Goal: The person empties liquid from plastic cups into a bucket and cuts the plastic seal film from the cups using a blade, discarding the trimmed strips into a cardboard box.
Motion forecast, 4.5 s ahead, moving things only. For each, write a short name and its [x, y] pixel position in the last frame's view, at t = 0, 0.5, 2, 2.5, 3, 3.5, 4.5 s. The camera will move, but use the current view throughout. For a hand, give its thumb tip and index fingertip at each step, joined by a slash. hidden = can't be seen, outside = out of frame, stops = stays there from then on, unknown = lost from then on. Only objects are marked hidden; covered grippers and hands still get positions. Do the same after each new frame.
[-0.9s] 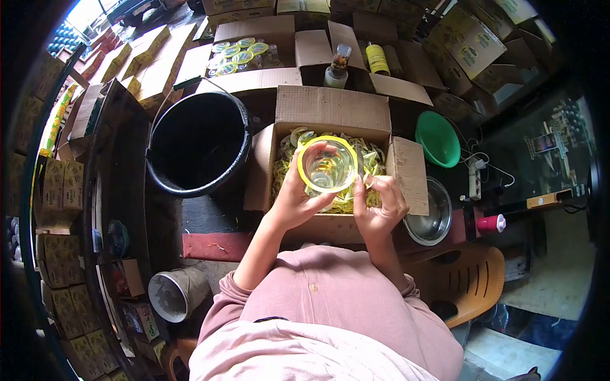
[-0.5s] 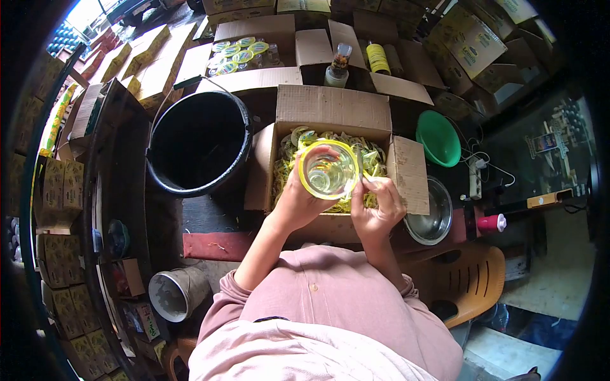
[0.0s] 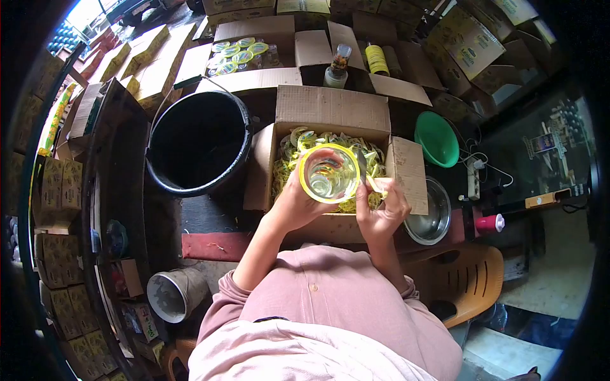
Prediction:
clear plastic cup with yellow rim: [329, 175] [329, 178] [336, 190] [325, 176] [326, 180] [333, 186] [330, 175]
left hand: [344, 198]/[331, 152] [342, 202]/[335, 158] [337, 218]/[349, 173] [339, 201]/[333, 150] [337, 206]/[334, 152] [337, 214]/[342, 168] [339, 198]/[332, 151]

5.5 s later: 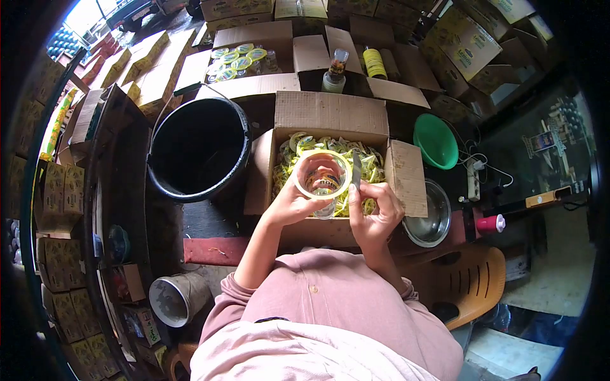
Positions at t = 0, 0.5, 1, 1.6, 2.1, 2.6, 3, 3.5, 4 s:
small metal blade: [356, 170] [363, 166] [351, 162] [361, 160] [355, 159] [346, 168] [382, 159] [342, 175] [375, 162]
left hand: [333, 202]/[328, 155] [322, 191]/[322, 152] [334, 189]/[321, 145] [341, 198]/[331, 153] [341, 202]/[335, 159] [295, 171]/[312, 149] [294, 168]/[314, 147] [306, 179]/[316, 147] [310, 181]/[313, 145]
right hand: [355, 188]/[361, 188] [360, 187]/[365, 186] [353, 181]/[357, 180] [357, 181]/[363, 180] [356, 177]/[360, 173] [350, 176]/[353, 172] [379, 173]/[382, 171] [354, 180]/[354, 173] [380, 174]/[382, 170]

